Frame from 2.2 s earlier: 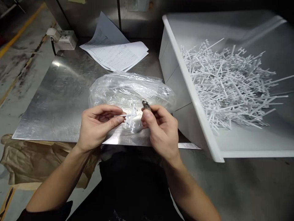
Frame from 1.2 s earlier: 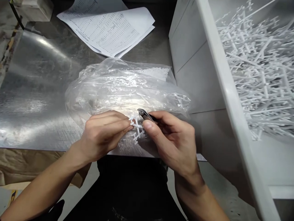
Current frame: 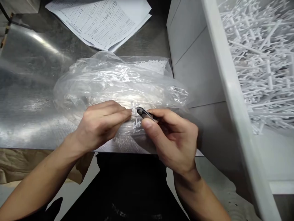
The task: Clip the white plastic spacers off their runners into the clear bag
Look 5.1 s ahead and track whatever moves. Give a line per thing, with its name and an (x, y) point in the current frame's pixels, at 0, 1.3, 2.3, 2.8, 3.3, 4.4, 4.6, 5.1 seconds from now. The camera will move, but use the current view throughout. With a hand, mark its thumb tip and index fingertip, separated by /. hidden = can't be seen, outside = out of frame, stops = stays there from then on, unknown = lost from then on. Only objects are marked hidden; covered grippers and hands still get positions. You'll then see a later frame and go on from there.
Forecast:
metal nail clipper: (145, 114) (142, 115) (140, 118) (149, 111) (148, 113) (148, 110) (147, 115) (144, 112)
white plastic spacer runner: (136, 117) (128, 107) (131, 104) (130, 106) (137, 121) (139, 122) stops
left hand: (126, 117)/(132, 118) (121, 109)/(125, 112) (122, 106)/(127, 109) (121, 104)/(124, 110) (123, 121)/(128, 123) (127, 123)/(131, 128) (126, 122)/(129, 128) (125, 119)/(132, 126)
right hand: (140, 117)/(140, 115) (140, 118)/(141, 117) (135, 121)/(134, 121) (145, 115)/(146, 114) (142, 117)/(143, 113) (144, 111)/(143, 117) (140, 117)/(143, 115) (141, 116)/(139, 116)

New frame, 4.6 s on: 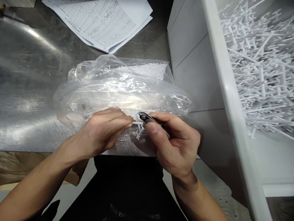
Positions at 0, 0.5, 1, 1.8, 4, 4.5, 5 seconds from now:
metal nail clipper: (147, 118) (145, 116) (147, 120) (143, 122) (154, 152) (147, 153) (141, 153)
white plastic spacer runner: (139, 123) (139, 123) (130, 111) (131, 108) hidden hidden hidden
left hand: (126, 125)/(129, 131) (124, 121)/(131, 129) (121, 115)/(128, 117) (122, 110)/(127, 113) (134, 114)/(136, 104) unknown
right hand: (141, 121)/(143, 119) (142, 120)/(140, 120) (143, 123)/(146, 120) (138, 127)/(139, 125) (151, 153)/(153, 149) (139, 160)/(144, 149) (134, 159)/(136, 153)

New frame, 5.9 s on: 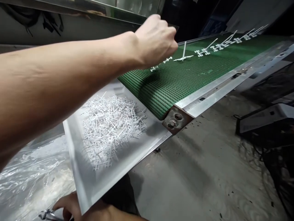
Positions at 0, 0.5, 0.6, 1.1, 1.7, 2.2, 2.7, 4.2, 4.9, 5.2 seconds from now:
metal nail clipper: (56, 206) (56, 195) (47, 192) (41, 189) (44, 185) (39, 192) (42, 182) (34, 197) (46, 182) (45, 183)
white plastic spacer runner: (161, 64) outside (24, 218) (36, 203) (42, 198) (42, 199) (45, 190) (33, 186) (34, 192) (38, 199)
left hand: (179, 42)/(150, 54) outside outside (28, 210)/(27, 206) (33, 206)/(34, 201) (32, 207)/(36, 200) (32, 202)/(38, 195) (24, 194)/(23, 192) (25, 201)/(27, 196) (29, 209)/(31, 198)

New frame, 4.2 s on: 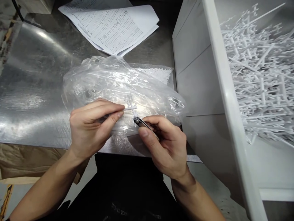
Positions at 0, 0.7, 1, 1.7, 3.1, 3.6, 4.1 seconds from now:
metal nail clipper: (142, 124) (153, 117) (152, 117) (152, 118) (149, 121) (154, 118) (148, 122)
white plastic spacer runner: (133, 109) (136, 117) (141, 127) (141, 127) (142, 124) (136, 115) (134, 113)
left hand: (123, 110)/(127, 109) (125, 118)/(134, 117) (128, 127)/(141, 124) (126, 128)/(140, 123) (127, 124)/(140, 126) (126, 117)/(133, 116) (123, 116)/(131, 114)
right hand: (137, 127)/(139, 129) (149, 122)/(151, 120) (147, 122)/(150, 119) (145, 123)/(148, 120) (145, 124)/(145, 125) (152, 122)/(153, 122) (144, 124)/(144, 126)

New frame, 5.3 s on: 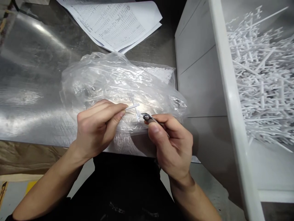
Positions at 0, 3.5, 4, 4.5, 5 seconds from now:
metal nail clipper: (149, 119) (167, 124) (150, 119) (146, 118) (153, 115)
right hand: (148, 121)/(146, 124) (167, 136)/(158, 119) (147, 124)/(148, 116) (145, 121)/(145, 114) (152, 118)/(152, 115)

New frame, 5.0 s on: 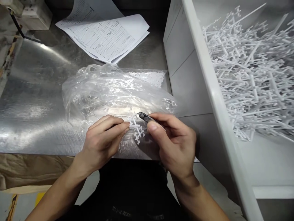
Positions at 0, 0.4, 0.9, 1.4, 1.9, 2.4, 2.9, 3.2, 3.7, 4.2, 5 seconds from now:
metal nail clipper: (147, 118) (140, 125) (140, 121) (148, 126) (146, 124) (147, 119) (140, 123) (142, 120) (147, 121) (146, 122) (144, 119)
white plastic spacer runner: (137, 128) (136, 128) (138, 127) (128, 121) (129, 119) (131, 111) (130, 111) (130, 108) (137, 127) (138, 130) (140, 127)
left hand: (124, 128)/(131, 128) (123, 127)/(130, 128) (122, 128)/(131, 129) (120, 124)/(123, 126) (118, 124)/(123, 125) (118, 114)/(124, 113) (116, 114)/(123, 114) (117, 112)/(122, 112) (120, 124)/(127, 130) (120, 127)/(128, 134) (120, 126)/(130, 130)
right hand: (146, 121)/(145, 118) (138, 128)/(138, 122) (139, 124)/(139, 122) (148, 128)/(147, 124) (145, 128)/(144, 123) (145, 124)/(147, 118) (140, 127)/(140, 120) (142, 124)/(143, 119) (145, 127)/(148, 119) (144, 124)/(145, 119) (143, 122)/(143, 119)

